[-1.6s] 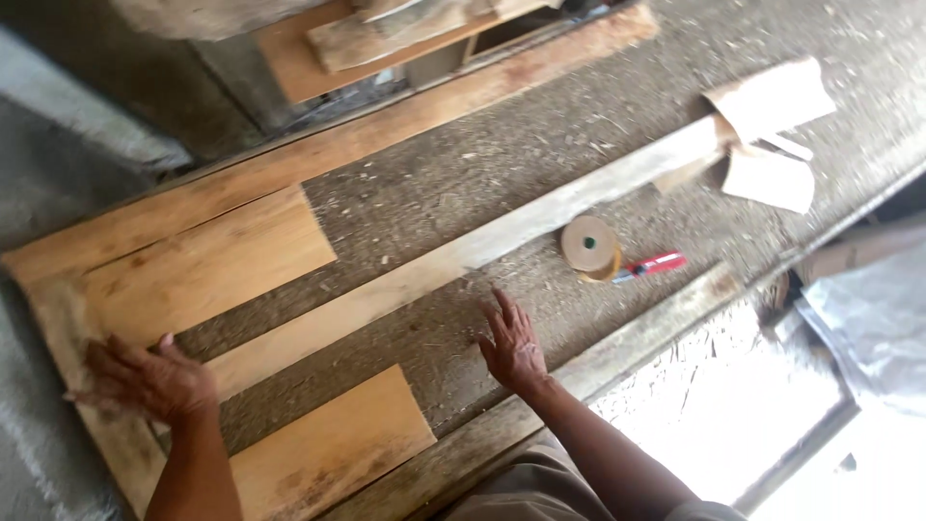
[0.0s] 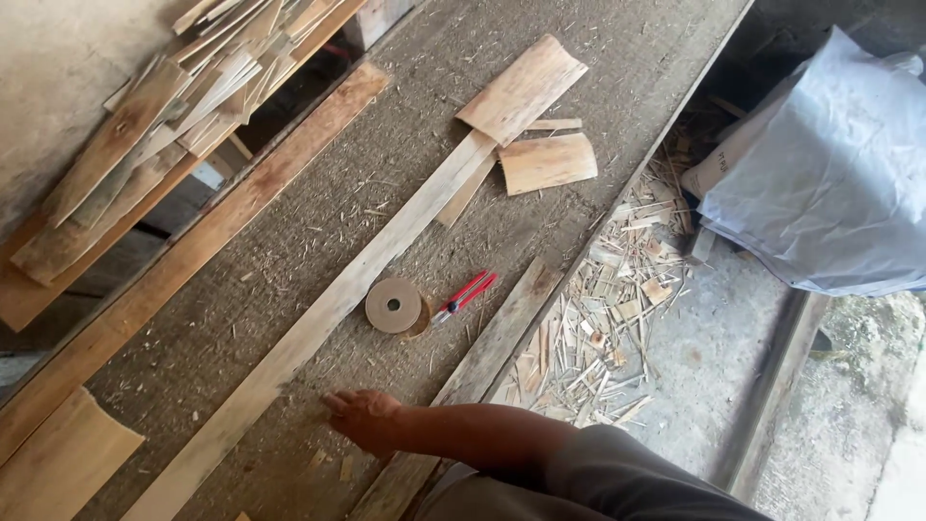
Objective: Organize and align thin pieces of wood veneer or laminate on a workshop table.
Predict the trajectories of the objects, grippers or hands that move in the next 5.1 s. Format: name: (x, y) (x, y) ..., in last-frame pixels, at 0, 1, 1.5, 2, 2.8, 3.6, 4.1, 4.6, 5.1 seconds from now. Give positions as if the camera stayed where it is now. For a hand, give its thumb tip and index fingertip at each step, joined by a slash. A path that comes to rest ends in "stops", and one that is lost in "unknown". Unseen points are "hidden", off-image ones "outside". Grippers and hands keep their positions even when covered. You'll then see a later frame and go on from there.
brown paper tape roll: (394, 305) (394, 305) (394, 305) (394, 305) (328, 340) (359, 318) (365, 302) stops
red utility knife: (463, 295) (463, 295) (463, 295) (427, 291) (423, 275) stops
right hand: (370, 450)/(329, 420) (461, 417)/(446, 398) (448, 300)/(435, 265) (433, 300)/(417, 285) (363, 350)/(325, 331) (361, 324)/(339, 296) (345, 407)/(314, 387) (332, 442)/(296, 431) (334, 436)/(300, 423)

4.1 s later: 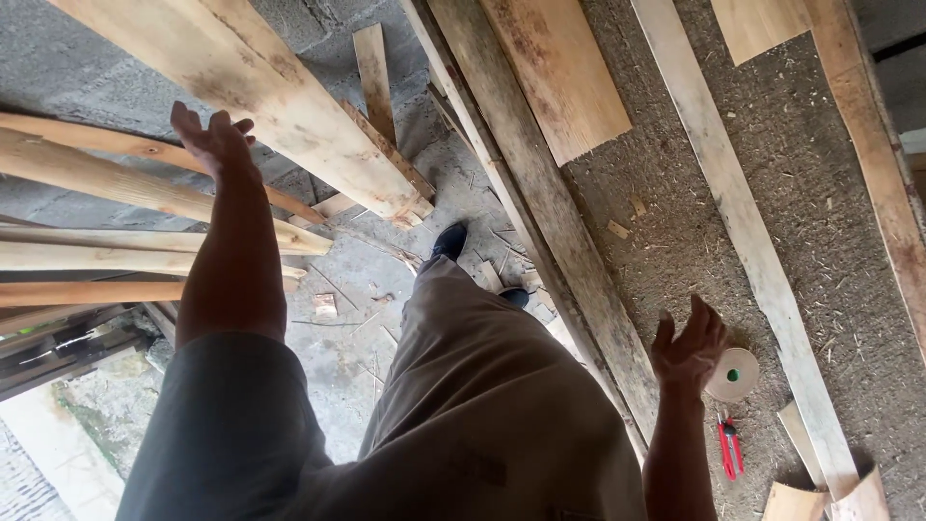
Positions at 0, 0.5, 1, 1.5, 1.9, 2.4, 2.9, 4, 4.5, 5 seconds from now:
long wide veneer plank with dark knot: (246, 72) (179, 127) (143, 145) (143, 160) (115, 138) stops
medium-length pale veneer strip: hidden (350, 158) (350, 158) (350, 158) (350, 158) (350, 158) (351, 157) (345, 113) (259, 64) (447, 24)
left hand: (221, 120)/(182, 103) (187, 159)/(187, 145) (104, 179)/(114, 167) (110, 197)/(113, 188) (246, 204)/(242, 203) (317, 153)/(319, 132) (327, 155)/(322, 139) (269, 65)/(271, 57) unknown
right hand: (664, 310)/(699, 295) (636, 276)/(666, 255) (634, 276)/(664, 256) (633, 278)/(666, 255) (633, 271)/(663, 251) (636, 262)/(665, 245) (635, 257)/(664, 242) (527, 246)/(526, 219) (484, 241)/(484, 214) (541, 226)/(527, 230)

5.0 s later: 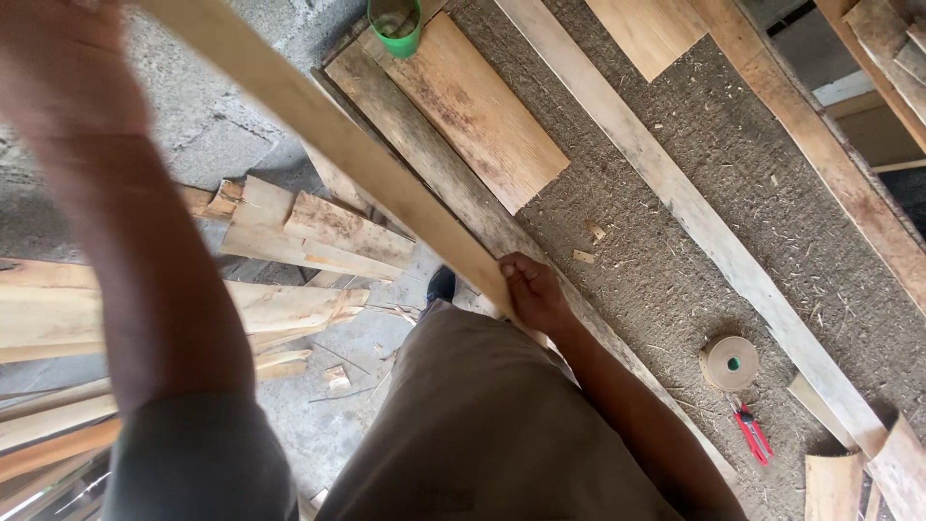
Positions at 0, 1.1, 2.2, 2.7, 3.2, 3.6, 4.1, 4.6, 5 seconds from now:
medium-length pale veneer strip: (340, 145) (539, 154) outside outside hidden hidden hidden hidden hidden
left hand: outside (504, 111)/(524, 101) (582, 308)/(573, 311) (539, 292)/(537, 289) (484, 284)/(486, 287) (426, 285)/(431, 293) (284, 270)/(286, 267) (283, 250)/(280, 246) (288, 253)/(284, 248)
right hand: (504, 268)/(494, 274) (625, 340)/(628, 330) outside outside (757, 391)/(792, 390) (524, 311)/(521, 286) (516, 303)/(520, 273) (509, 290)/(516, 259) (506, 285)/(515, 256)

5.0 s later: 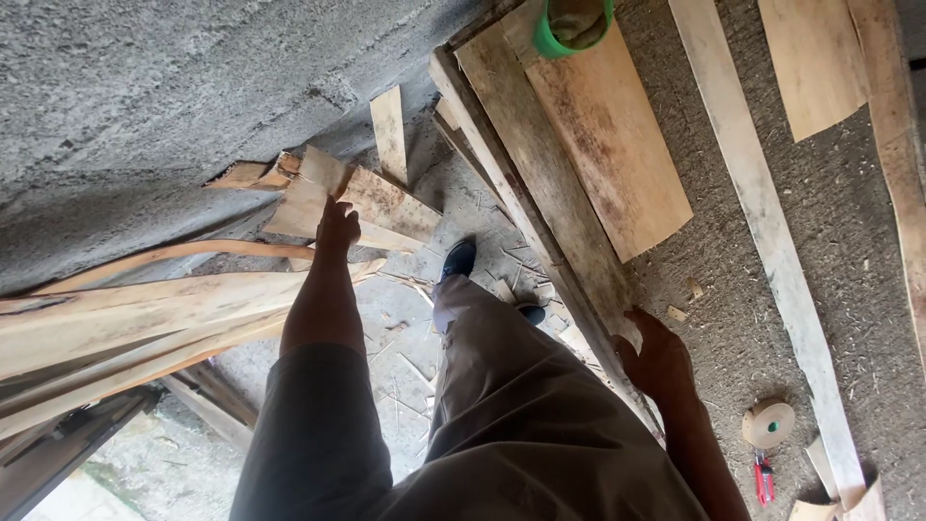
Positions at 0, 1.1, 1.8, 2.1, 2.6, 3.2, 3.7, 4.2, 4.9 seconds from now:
dark-speckled veneer sheet: (388, 204) (431, 266) (470, 246) (483, 129) (704, 196) (737, 199) (745, 227) (685, 286) (684, 207)
left hand: (355, 213)/(349, 205) (408, 265)/(409, 263) (430, 141)/(398, 76) unknown
right hand: (614, 338)/(628, 309) (627, 352)/(636, 323) (617, 391)/(633, 332) (657, 376)/(638, 376) (730, 419)/(732, 386) (789, 466)/(809, 473) (806, 484)/(875, 487) (761, 462)/(762, 442) (766, 362)/(764, 354)

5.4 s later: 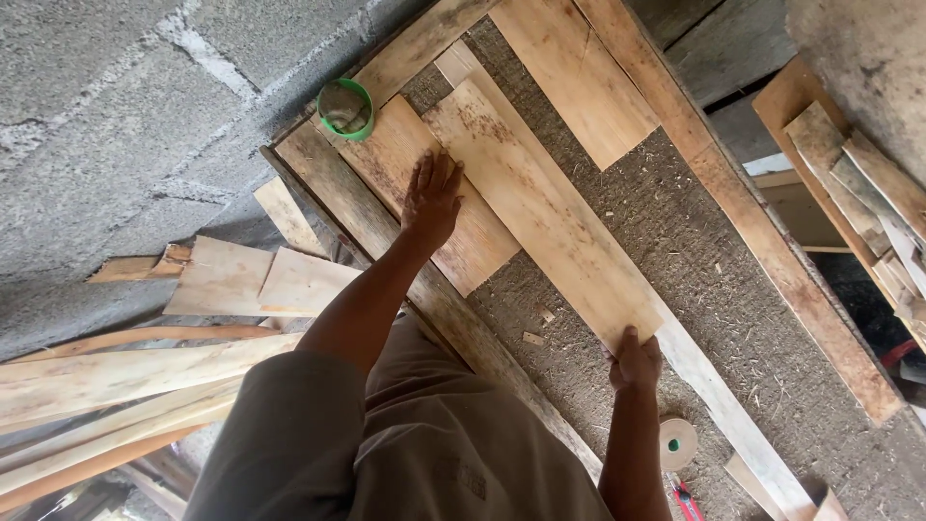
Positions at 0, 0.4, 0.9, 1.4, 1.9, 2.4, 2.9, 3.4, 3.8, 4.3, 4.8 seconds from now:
dark-speckled veneer sheet: (543, 217) (535, 216) (532, 212) (530, 210) (527, 206) (523, 209) (524, 205) (525, 193) stops
long narrow whitish veneer strip: (615, 258) (615, 258) (617, 270) (623, 269) (647, 286) (645, 278) stops
left hand: (462, 198)/(460, 161) (461, 198)/(459, 160) (458, 198)/(457, 158) (456, 194)/(454, 155) (453, 191)/(450, 151) (456, 192)/(449, 145) (461, 187)/(449, 141) (467, 172)/(448, 128) stops
right hand: (633, 325)/(634, 318) (624, 328)/(623, 342) (635, 346)/(665, 309) (653, 344)/(677, 318) (685, 357)/(707, 331) (656, 339)/(675, 319) (616, 324)/(627, 327) (617, 316)/(623, 317) stops

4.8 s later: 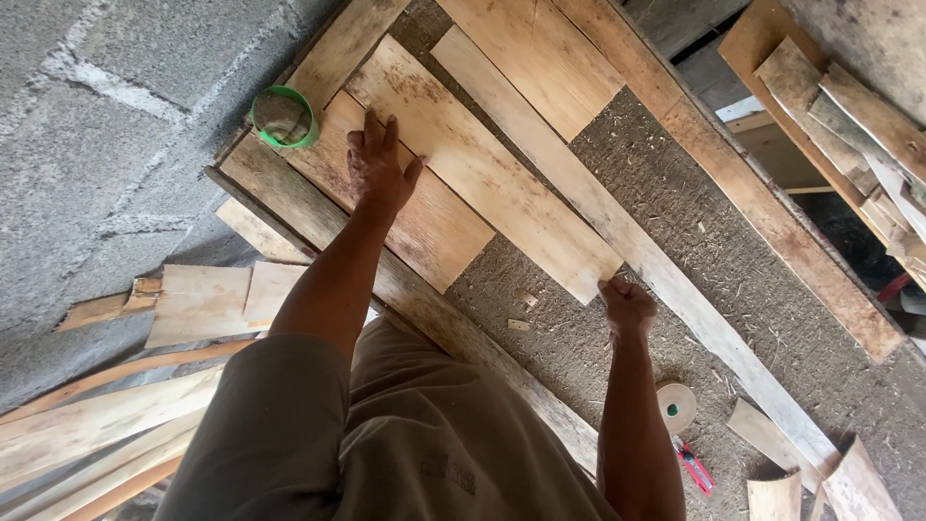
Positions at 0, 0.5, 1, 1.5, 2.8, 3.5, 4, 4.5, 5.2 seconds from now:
long narrow whitish veneer strip: (629, 243) (629, 243) (629, 243) (629, 243) (625, 241) (608, 227) (600, 217) stops
left hand: (423, 160)/(388, 115) (422, 157)/(384, 113) (423, 147)/(388, 118) (428, 136)/(381, 95) (433, 138)/(382, 64) stops
right hand: (601, 282)/(609, 284) (601, 281)/(609, 282) (601, 280)/(609, 282) (602, 278)/(609, 280) (628, 288)/(656, 249) (621, 272)/(644, 230) (619, 261)/(639, 219) stops

